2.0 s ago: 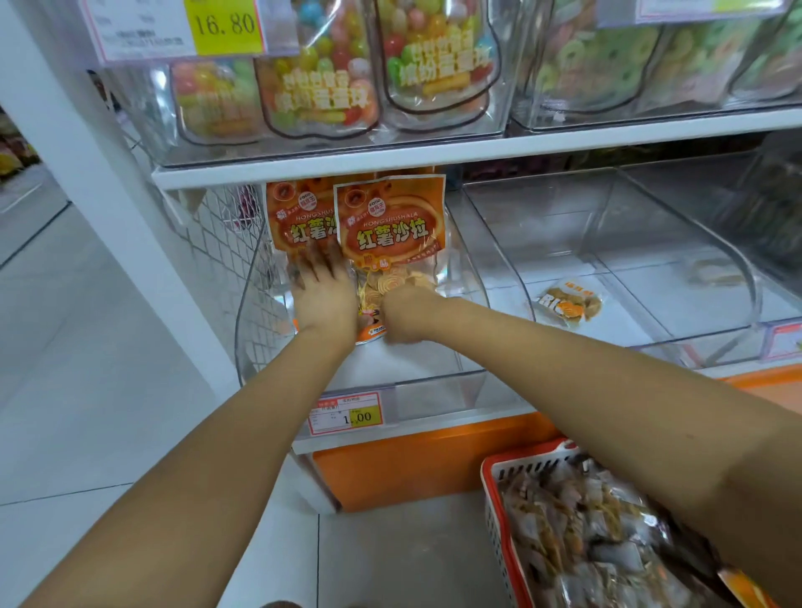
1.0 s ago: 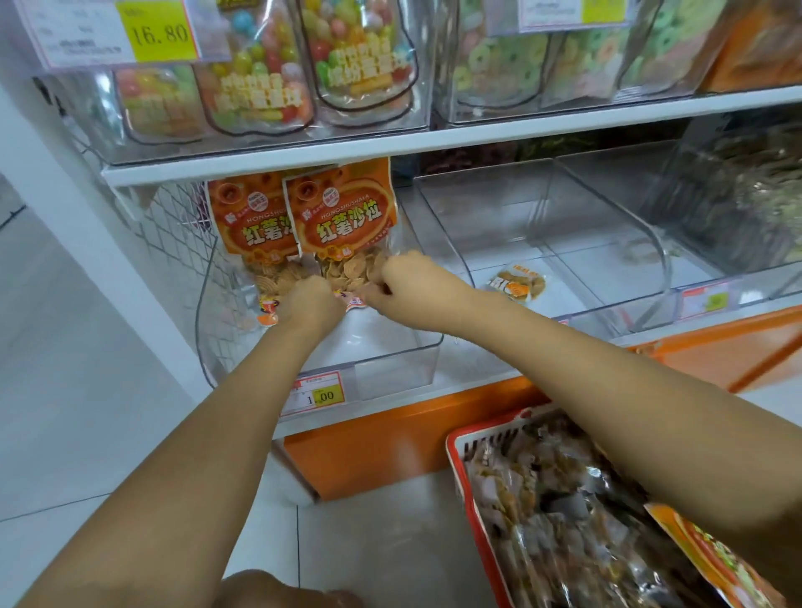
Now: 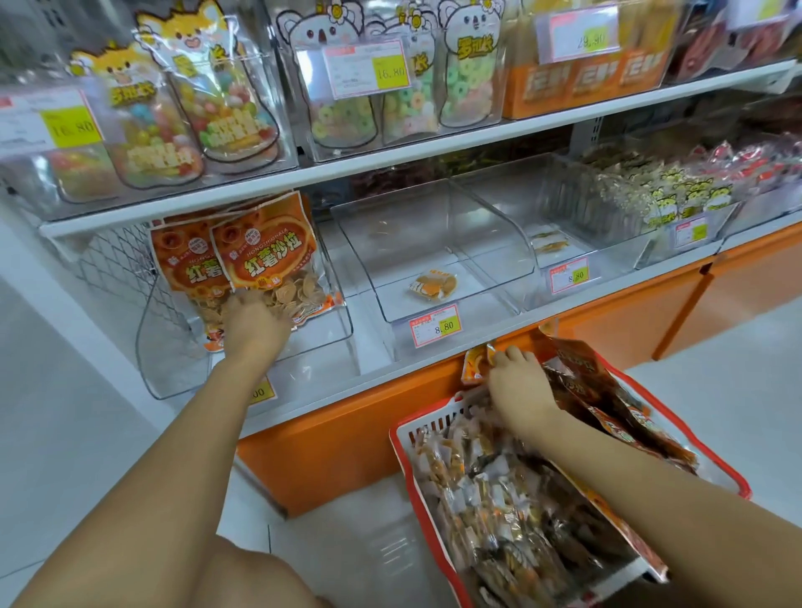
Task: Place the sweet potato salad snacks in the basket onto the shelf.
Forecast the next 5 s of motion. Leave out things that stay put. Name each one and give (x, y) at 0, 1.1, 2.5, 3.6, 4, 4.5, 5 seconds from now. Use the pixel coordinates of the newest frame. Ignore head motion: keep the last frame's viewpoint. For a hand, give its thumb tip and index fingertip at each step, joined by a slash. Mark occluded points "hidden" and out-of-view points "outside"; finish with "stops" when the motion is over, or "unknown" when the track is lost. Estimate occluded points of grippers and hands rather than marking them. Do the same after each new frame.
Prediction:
orange sweet potato snack bag: (482, 366) (286, 283) (217, 286) (190, 289) stops
orange sweet potato snack bag: hidden hidden hidden (528, 394) (515, 394) (502, 349) (354, 299)
left hand: (282, 314)/(258, 300) (170, 258)/(227, 273) (263, 317)/(231, 321) (372, 319)/(364, 333) (377, 322)/(374, 330) (385, 336)/(378, 316) (347, 316)/(352, 308)
right hand: (497, 382)/(492, 373) (305, 218)/(292, 212) (290, 330)/(293, 336) (477, 327)/(493, 332) (529, 417)/(529, 414) (510, 314)/(524, 341) (396, 222)/(390, 241)

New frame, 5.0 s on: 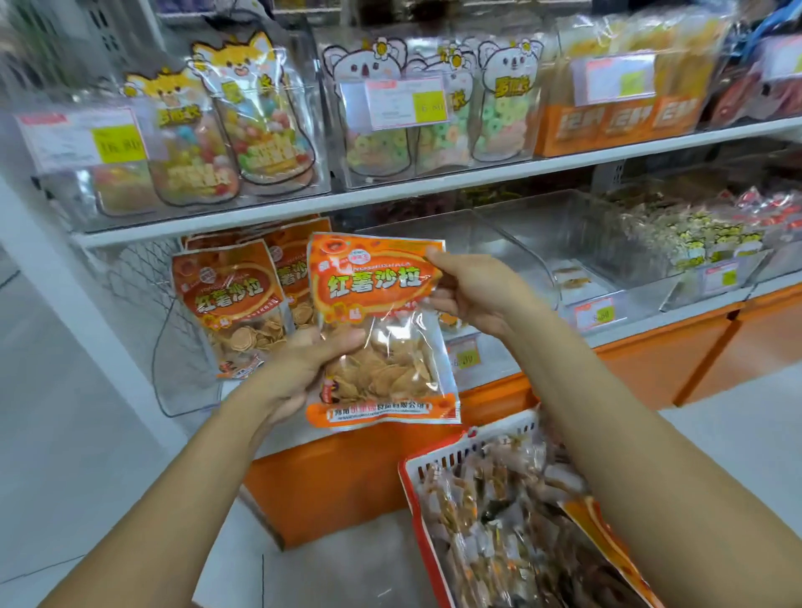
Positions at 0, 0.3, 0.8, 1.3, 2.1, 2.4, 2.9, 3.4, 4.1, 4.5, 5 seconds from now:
orange sweet potato snack bag: (380, 328) (268, 296) (311, 304) (288, 323) (297, 306) (305, 304) stops
orange sweet potato snack bag: hidden hidden hidden hidden hidden hidden (620, 421) (618, 401) (441, 325) (300, 311) (247, 305)
left hand: (372, 346)/(375, 336) (275, 302)/(275, 299) (323, 317)/(309, 314) (303, 353)/(266, 369) (317, 348)/(300, 372) (368, 318)/(350, 350) (439, 354)/(438, 333) (460, 369)/(460, 359) (449, 359)/(426, 344) (275, 340)/(278, 356) (219, 333)/(202, 338)
right hand: (424, 251)/(417, 270) (373, 287)/(378, 280) (375, 307)/(384, 309) (374, 316)/(385, 297) (429, 327)/(428, 335) (525, 359)/(534, 371) (600, 422)/(621, 431) (609, 377)/(637, 401) (467, 241)/(461, 277) (336, 245)/(329, 276) (277, 309)/(276, 307)

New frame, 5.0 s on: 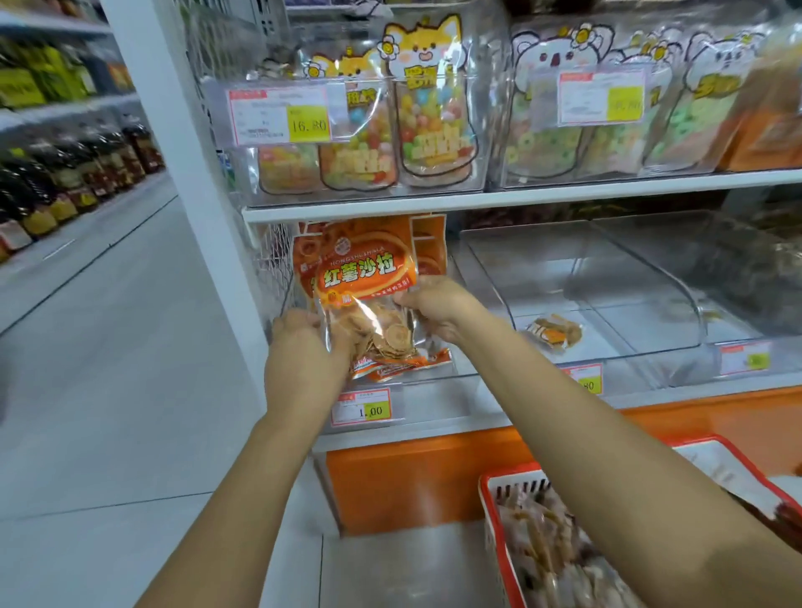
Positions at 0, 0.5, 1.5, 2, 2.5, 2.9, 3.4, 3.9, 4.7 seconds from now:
orange sweet potato snack bag: (363, 295) (351, 317) (347, 312) (338, 313) stops
orange sweet potato snack bag: hidden hidden hidden hidden (756, 527) (686, 446) (632, 394) (442, 313) (405, 310)
left hand: (342, 320)/(324, 322) (370, 365)/(369, 376) (378, 342)/(364, 357) (536, 364)/(517, 380) (547, 353)/(531, 354) (556, 356)/(537, 343) (599, 341)/(594, 404) (445, 349)/(443, 333) (415, 343)/(396, 348)
right hand: (390, 302)/(390, 301) (382, 358)/(383, 360) (416, 347)/(411, 352) (571, 373)/(605, 397) (715, 481)/(741, 486) (731, 430)/(745, 448) (742, 317)/(701, 326) (532, 233)/(529, 256) (493, 322)/(486, 279)

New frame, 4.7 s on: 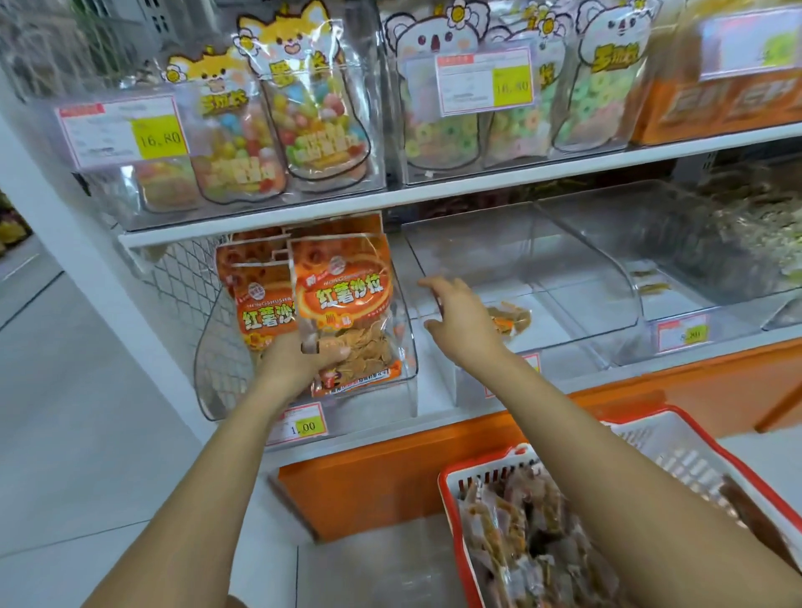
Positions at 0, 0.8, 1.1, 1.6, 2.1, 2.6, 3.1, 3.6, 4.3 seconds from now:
orange sweet potato snack bag: hidden hidden hidden hidden (801, 542) (722, 478) (408, 339) (299, 302) (277, 340)
left hand: (351, 350)/(331, 356) (357, 368)/(302, 367) (362, 348)/(334, 360) (537, 463)/(521, 450) (516, 426)/(506, 418) (617, 456)/(604, 447) (360, 334)/(376, 337) (228, 358)/(232, 388) (315, 373)/(315, 388)
right hand: (430, 320)/(419, 276) (427, 342)/(418, 293) (454, 337)/(443, 316) (702, 455)/(733, 442) (788, 510)/(796, 522) (752, 402)/(744, 397) (479, 295)/(483, 326) (323, 301)/(348, 307) (319, 382)/(343, 397)

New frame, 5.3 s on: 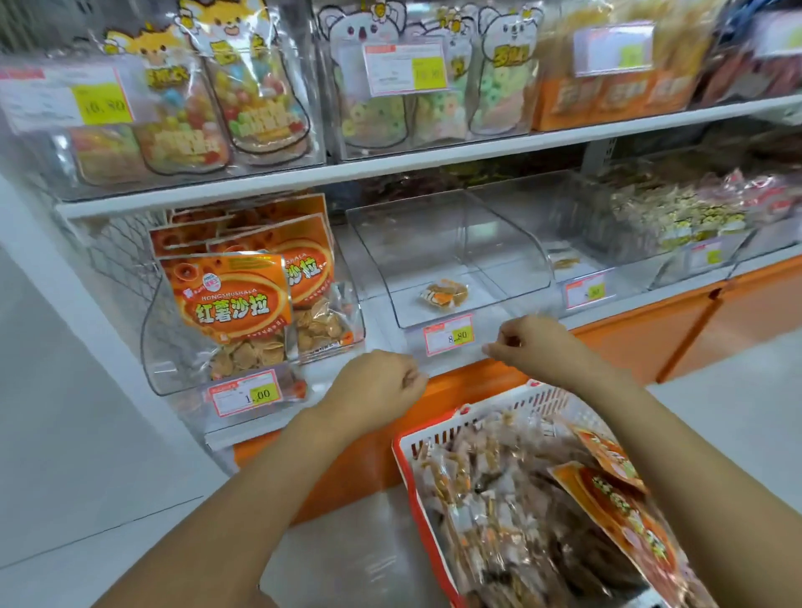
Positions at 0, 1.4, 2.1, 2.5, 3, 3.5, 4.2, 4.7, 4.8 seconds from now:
orange sweet potato snack bag: (612, 458) (617, 428) (427, 301) (269, 259) (293, 301) (287, 301) (280, 318) stops
orange sweet potato snack bag: (627, 527) (627, 527) (627, 527) (627, 527) (627, 527) (627, 527) (627, 527) (638, 544) (640, 547)
left hand: (422, 368)/(400, 388) (459, 420)/(453, 434) (435, 370)/(425, 345) (273, 321)/(264, 314) (304, 334)/(273, 352) (281, 333)/(245, 348) (428, 399)/(403, 418) (454, 468)/(447, 483) (452, 469)/(445, 483)
right hand: (483, 345)/(509, 360) (613, 409)/(614, 426) (486, 224)/(467, 246) (364, 278)/(369, 285) (316, 327)/(312, 331) (301, 346)/(311, 356) (503, 385)/(524, 375) (578, 494)/(580, 447) (567, 520)/(578, 461)

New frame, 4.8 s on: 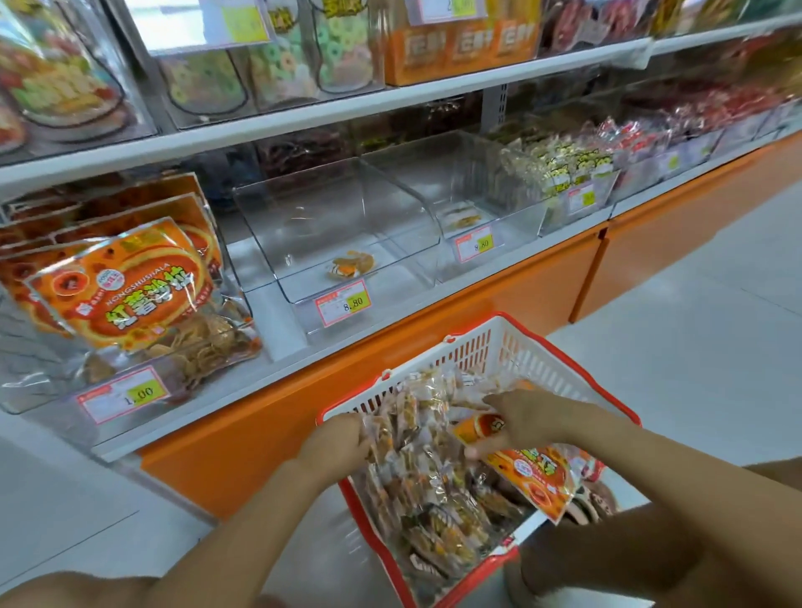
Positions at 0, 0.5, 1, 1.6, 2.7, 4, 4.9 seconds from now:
orange sweet potato snack bag: (140, 307) (140, 307) (140, 307) (140, 307) (140, 307) (175, 284) (164, 286)
orange sweet potato snack bag: (524, 464) (540, 477) (393, 372) (66, 243) (22, 300) (8, 298) (26, 309)
left hand: (367, 431)/(360, 445) (363, 432)/(358, 443) (374, 375)/(381, 360) (117, 269)/(136, 264) (122, 352)/(106, 359) (186, 305)/(91, 218) (146, 298)/(110, 277)
right hand: (462, 454)/(481, 401) (483, 437)/(495, 436) (401, 289)/(411, 299) (199, 292)/(203, 296) (175, 342)/(196, 338) (189, 276)/(206, 250) (177, 268)/(128, 210)

